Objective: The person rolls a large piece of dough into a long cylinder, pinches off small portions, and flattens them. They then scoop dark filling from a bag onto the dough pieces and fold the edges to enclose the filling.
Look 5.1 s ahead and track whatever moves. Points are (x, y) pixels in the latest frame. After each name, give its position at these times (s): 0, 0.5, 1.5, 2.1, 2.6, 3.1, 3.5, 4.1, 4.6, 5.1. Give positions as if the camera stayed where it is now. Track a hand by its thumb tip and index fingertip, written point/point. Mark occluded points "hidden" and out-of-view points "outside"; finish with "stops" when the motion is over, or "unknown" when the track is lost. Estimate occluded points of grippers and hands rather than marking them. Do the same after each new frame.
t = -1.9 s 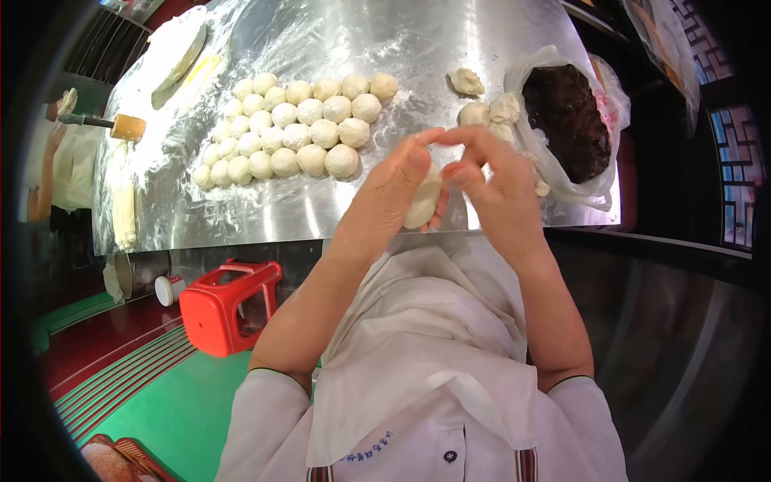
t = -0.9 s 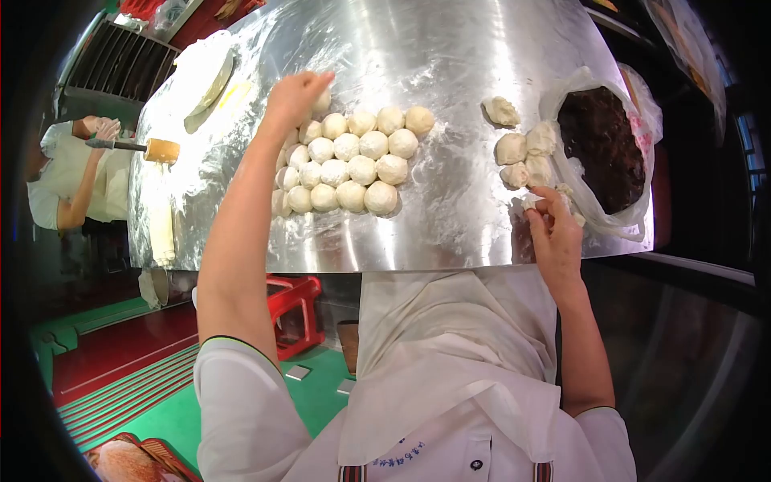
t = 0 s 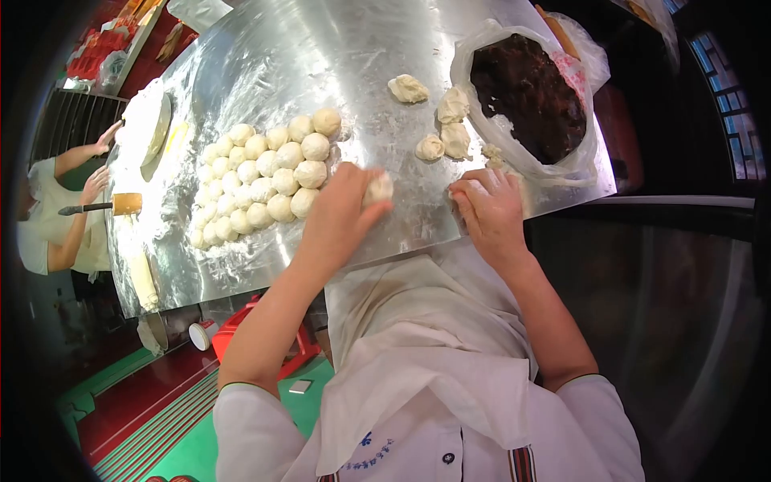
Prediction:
white dough piece: (377, 189) (381, 195) (390, 207) (427, 200) (433, 209) (440, 200) (366, 198) (394, 231) (393, 218) (405, 225)
lump of dark filling: hidden hidden hidden hidden hidden (467, 195) (367, 194) (404, 231) hidden hidden
left hand: (387, 207)/(373, 184) (420, 191)/(415, 149) (395, 201)/(409, 188) (436, 192)/(446, 181) (445, 205)/(455, 191) (431, 183)/(448, 162) (381, 192)/(381, 169) (391, 211)/(416, 194) (404, 218)/(419, 205) (371, 208)/(436, 219)
right hand: (455, 199)/(458, 193) (446, 203)/(449, 190) (555, 176)/(566, 167) (490, 187)/(489, 166) (560, 152)/(569, 125) (468, 218)/(468, 187) (431, 209)/(425, 168) (376, 261)/(381, 192) (397, 234)/(376, 193) (407, 226)/(414, 201)

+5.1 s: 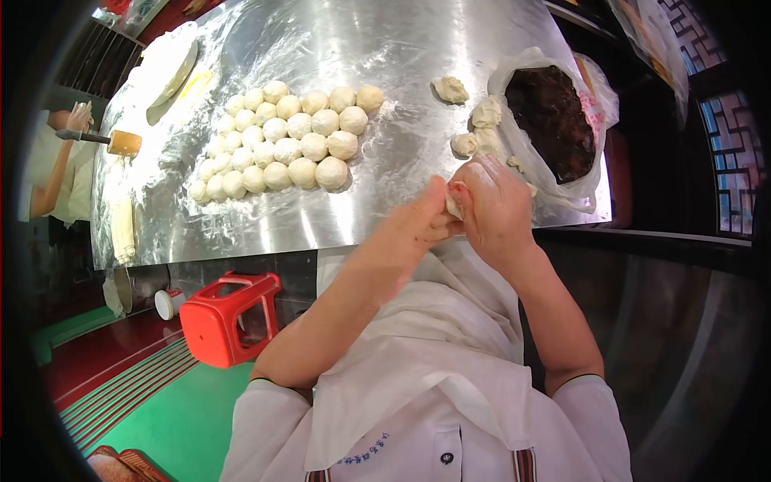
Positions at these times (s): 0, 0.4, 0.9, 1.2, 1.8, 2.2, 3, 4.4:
white dough piece: (455, 202) (463, 206) (371, 159) (297, 51) (301, 88) stops
white dough piece: (451, 90) (451, 90) (451, 90) (451, 90) (453, 91) (410, 184) (398, 203) (437, 193)
left hand: (428, 181)/(476, 206) (365, 154)/(420, 159) (364, 117)/(392, 119) (306, 31)/(299, 34) (447, 93)/(457, 73) (423, 192)/(424, 175) (416, 184)/(423, 159) (452, 186)/(457, 178)
right hand: (445, 208)/(456, 187) (423, 223)/(435, 198) (459, 173)/(456, 141) (489, 180)/(490, 158) (492, 179)/(495, 163) (492, 176)/(498, 164) (594, 182)/(598, 165) (547, 103)/(555, 94)

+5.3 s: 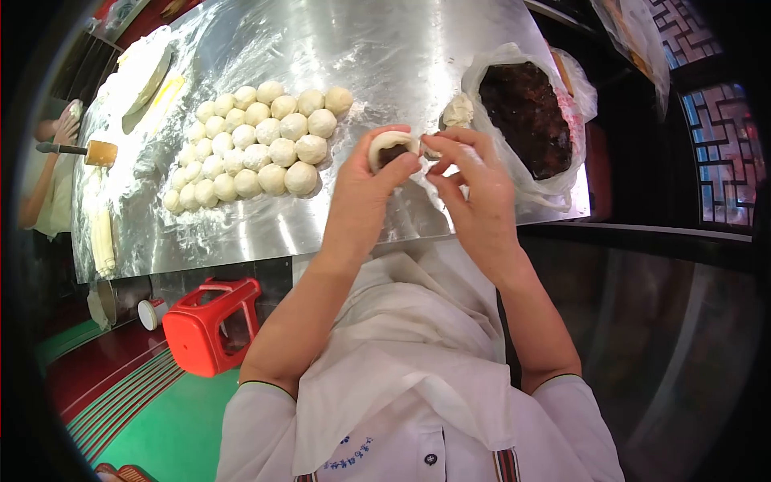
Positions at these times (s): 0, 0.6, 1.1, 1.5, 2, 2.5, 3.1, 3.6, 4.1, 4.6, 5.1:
white dough piece: (393, 152) (402, 166) (414, 178) (426, 189) (385, 192) (378, 216) (294, 51) (298, 85) stops
white dough piece: (458, 112) (458, 112) (458, 112) (458, 112) (458, 112) (458, 112) (458, 112) (461, 108) (384, 183) (386, 180) (388, 177)
lump of dark filling: (393, 155) (403, 166) (412, 180) hidden hidden hidden hidden hidden hidden hidden hidden
left hand: (410, 158)/(406, 134) (382, 140)/(413, 139) (387, 161)/(421, 161) (395, 174)/(452, 192) (324, 150)/(389, 125) (366, 148)/(405, 184) (312, 40)/(298, 32) (471, 122)/(473, 100) (397, 178)/(396, 143) (413, 163)/(414, 130) (400, 179)/(387, 174)
right hand: (431, 183)/(426, 151) (461, 154)/(461, 104) (409, 190)/(408, 151) (411, 196)/(417, 168) (352, 198)/(361, 143) (392, 193)/(388, 187) (443, 184)/(443, 171) (445, 186)/(449, 177) (447, 186)/(451, 175) (514, 95)/(533, 76) (527, 88)/(534, 77)

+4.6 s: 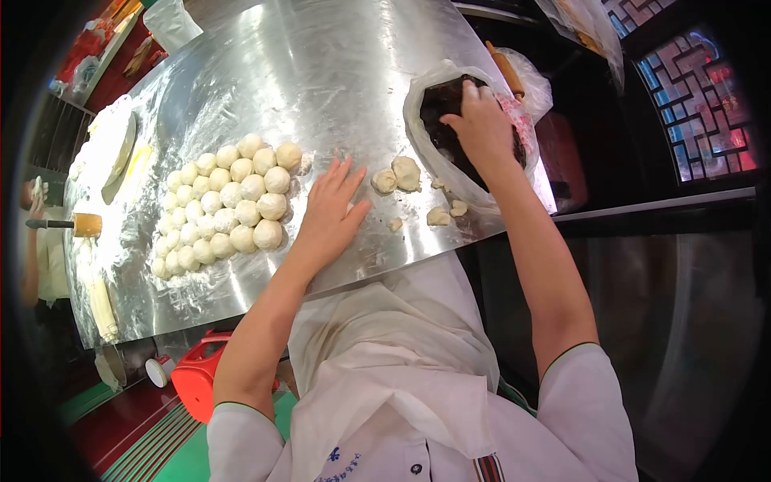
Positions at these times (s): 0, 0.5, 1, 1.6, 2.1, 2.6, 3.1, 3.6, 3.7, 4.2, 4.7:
white dough piece: (344, 223) (344, 221) (355, 198) (345, 208) (373, 207) (360, 213) (382, 217) (360, 232) (323, 234) (274, 116) (276, 137)
lump of dark filling: hidden (478, 100) (383, 191) (345, 200) (373, 206) hidden hidden hidden hidden hidden hidden
left hand: (365, 203)/(361, 170) (354, 221)/(342, 218) (345, 185)/(363, 169) (357, 203)/(364, 184) (353, 193)/(377, 173) (361, 214)/(378, 192) (358, 211)/(403, 221) (282, 198)/(335, 177) (282, 204)/(325, 168) (283, 105)/(272, 92) (401, 175)/(400, 153)
right hand: (453, 112)/(469, 89) (465, 102)/(470, 89) (390, 207)/(382, 177) (454, 163)/(449, 148) (390, 231)/(391, 170) (361, 215)/(354, 201) (375, 220)/(376, 205) (329, 243)/(330, 223) (301, 242)/(302, 192) (385, 231)/(382, 219) (387, 228)/(391, 219)

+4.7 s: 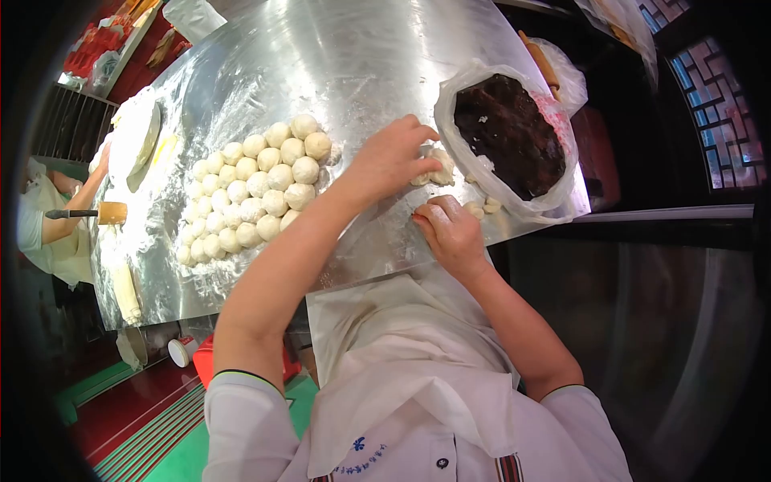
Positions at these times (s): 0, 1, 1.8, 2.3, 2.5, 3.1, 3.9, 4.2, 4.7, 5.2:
white dough piece: (440, 166) hidden (378, 219) (373, 233) (367, 226) (380, 228) (366, 194) (368, 206) (378, 205) (370, 206)
lump of dark filling: hidden hidden hidden (532, 75) (530, 91) (479, 119) (375, 185) (377, 200) (388, 206) (382, 207)
left hand: (434, 168)/(432, 145) (408, 219)/(403, 171) (406, 222)/(399, 183) (374, 237)/(377, 213) (379, 225)/(366, 219) (391, 220)/(399, 210) (389, 195)/(387, 167) (375, 198)/(387, 175) (380, 193)/(397, 173) (376, 195)/(395, 185)
right hand: (417, 222)/(423, 214) (491, 119)/(501, 97) (493, 86)/(499, 72) (526, 85)/(521, 69) (529, 99)/(523, 82) (494, 112)/(495, 102) (430, 190)/(420, 176) (418, 209)/(412, 181) (410, 226)/(395, 201) (417, 203)/(395, 191)

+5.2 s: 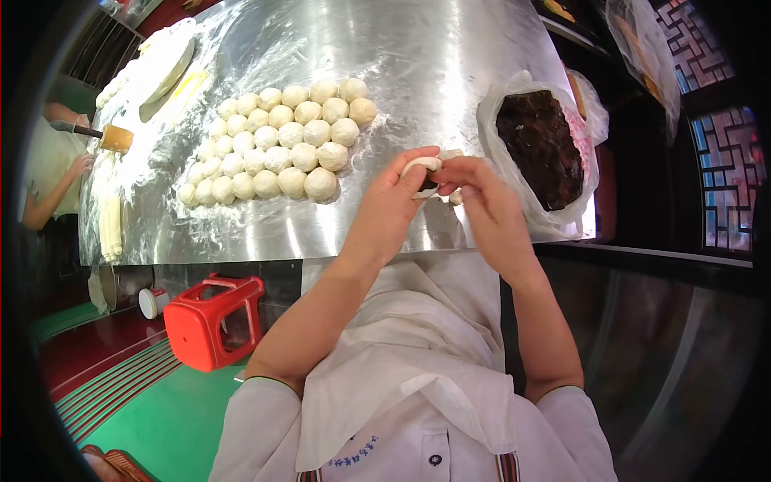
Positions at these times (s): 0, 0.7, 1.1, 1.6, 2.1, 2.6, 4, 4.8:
white dough piece: (422, 176) (452, 208) (460, 206) (440, 210) (376, 152) (373, 92) stops
left hand: (425, 170)/(439, 166) (452, 207)/(461, 195) (440, 192)/(473, 213) (380, 121)/(436, 121) (321, 162)/(357, 150) (139, 232)/(146, 218) (149, 215)/(152, 208) (152, 215)/(154, 207)
right hand: (465, 186)/(447, 169) (440, 214)/(447, 179) (447, 208)/(451, 185) (417, 222)/(421, 183) (382, 175)/(378, 137) (365, 53)/(378, 50) (254, 35)/(257, 32) (181, 47)/(182, 45)

